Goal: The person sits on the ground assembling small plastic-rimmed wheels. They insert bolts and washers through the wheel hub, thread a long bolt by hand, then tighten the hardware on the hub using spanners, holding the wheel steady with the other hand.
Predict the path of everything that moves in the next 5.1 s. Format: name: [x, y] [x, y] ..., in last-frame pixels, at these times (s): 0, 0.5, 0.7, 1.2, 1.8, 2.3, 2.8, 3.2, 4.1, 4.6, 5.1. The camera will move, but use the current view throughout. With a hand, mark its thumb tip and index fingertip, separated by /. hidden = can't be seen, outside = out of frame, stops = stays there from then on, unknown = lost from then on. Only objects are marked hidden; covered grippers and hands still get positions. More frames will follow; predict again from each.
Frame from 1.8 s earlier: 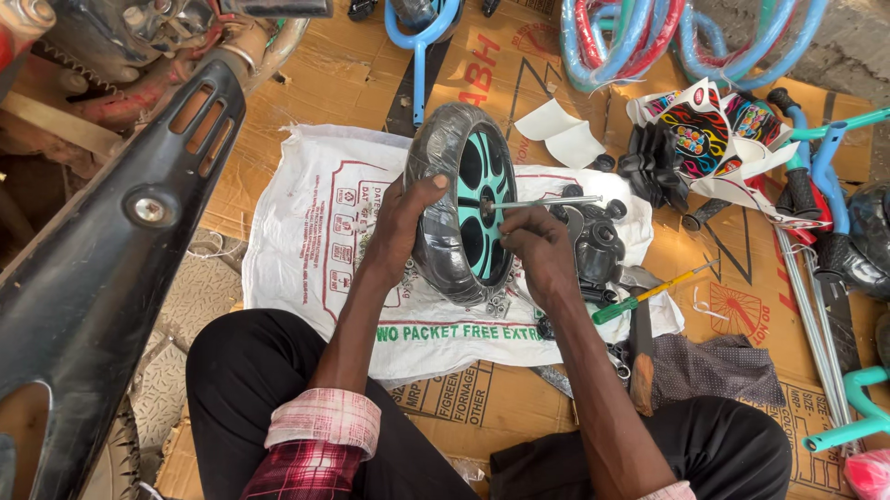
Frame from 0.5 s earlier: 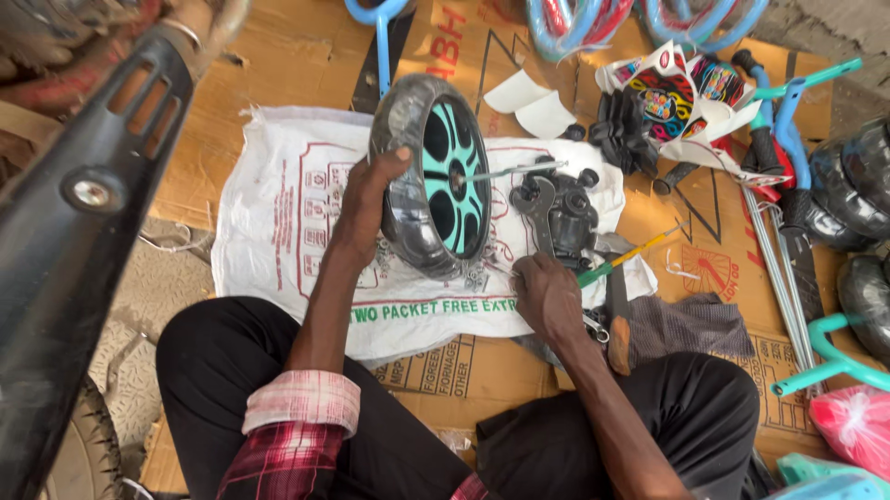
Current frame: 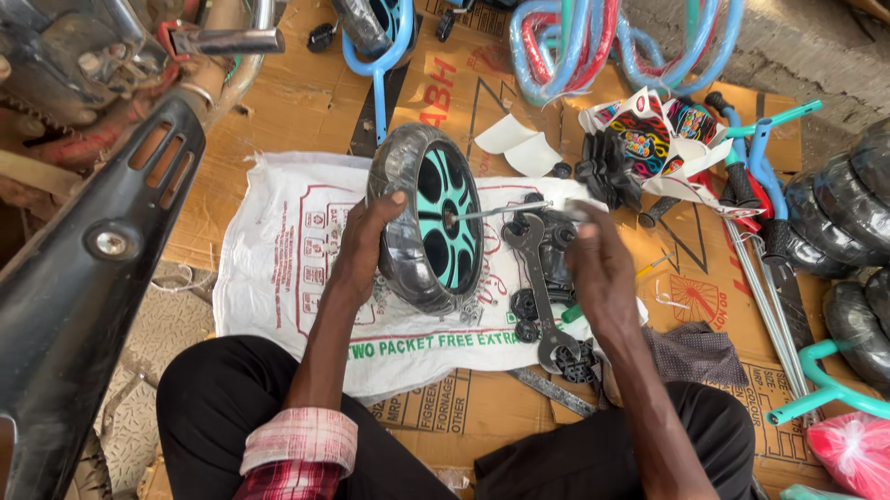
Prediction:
black and teal wheel with metal axle: [426, 218] [425, 218] [425, 219] [423, 219] [425, 219] [453, 207] [458, 212] [416, 204] [340, 187] [385, 228] [387, 222]
silver ring spanner: [584, 211] [530, 206] [519, 213] [485, 223] [475, 244] [498, 310] [497, 326] [517, 290] [517, 311] [517, 322] [517, 322]
left hand: [395, 197]/[411, 198] [396, 197]/[410, 208] [396, 201]/[412, 208] [394, 200]/[413, 203] [397, 205]/[413, 208] [468, 255]/[456, 219] [453, 250]/[451, 220] [405, 208]/[410, 198] [275, 167]/[294, 156] [338, 185]/[359, 189] [339, 177]/[359, 180]
right hand: [584, 225]/[572, 211] [514, 222]/[512, 229] [498, 233]/[507, 236] [471, 227]/[469, 234] [467, 225]/[461, 241] [499, 221]/[482, 251] [500, 224]/[486, 246] [516, 226]/[517, 245] [526, 271]/[529, 253] [592, 221]/[584, 194] [571, 241]/[581, 223]

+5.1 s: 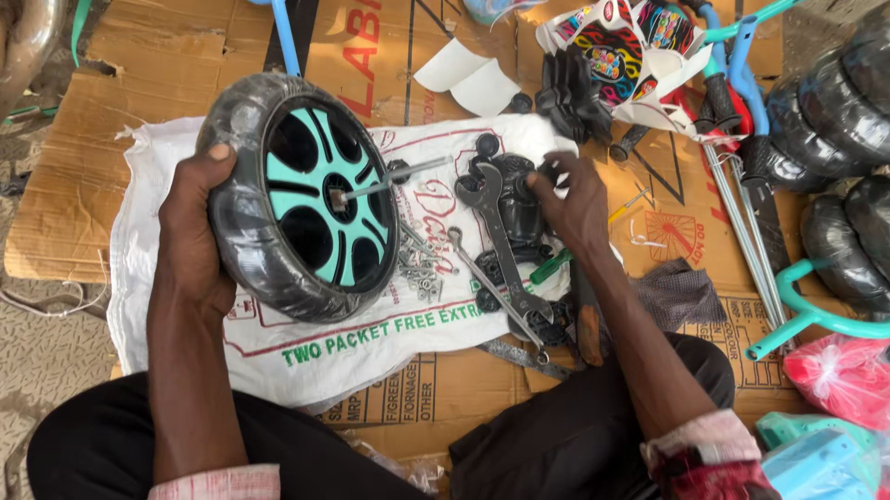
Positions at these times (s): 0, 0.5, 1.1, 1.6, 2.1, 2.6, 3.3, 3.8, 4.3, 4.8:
black and teal wheel with metal axle: [300, 199] [307, 196] [306, 196] [304, 198] [305, 196] [305, 196] [305, 194] [304, 194] [174, 142] [187, 154]
round black plastic hub cap: [491, 268] [487, 251] [482, 228] [480, 221] [460, 156] [434, 155] [352, 186] [353, 185] [213, 130] [217, 136]
left hand: [215, 152]/[255, 148] [222, 144]/[253, 139] [225, 144]/[263, 147] [224, 144]/[260, 155] [227, 144]/[260, 157] [229, 145]/[265, 155] [233, 143]/[270, 145] [233, 144]/[277, 146] outside/[45, 97] [13, 129]/[77, 113]
right hand: [532, 186]/[543, 164] [497, 273]/[479, 251] [493, 232]/[496, 225] [507, 224]/[493, 214] [485, 163]/[472, 124] [444, 168]/[435, 134] [355, 213]/[359, 164] [370, 200]/[368, 172] [430, 255]/[423, 244] [434, 238]/[429, 235]

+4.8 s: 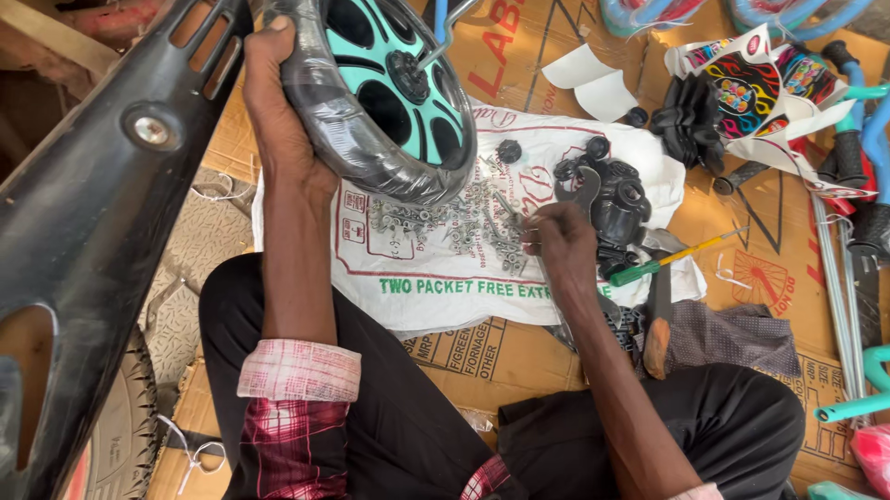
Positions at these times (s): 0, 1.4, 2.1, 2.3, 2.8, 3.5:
black and teal wheel with metal axle: [378, 86] [447, 148] stops
round black plastic hub cap: [406, 76] [477, 151] stops
small silver nut: [526, 231] [530, 225] [573, 154] [609, 133] [596, 133] [497, 151]
left hand: [278, 32]/[310, 33] [408, 85]/[428, 101] [417, 87]/[437, 101] [416, 87]/[436, 104] [417, 86]/[440, 100] [413, 87]/[428, 106]
right hand: [531, 222]/[526, 219] [539, 220]/[538, 208] [572, 153]/[584, 140] [622, 140]/[623, 130] [599, 138]/[601, 128] [486, 172]/[487, 150]

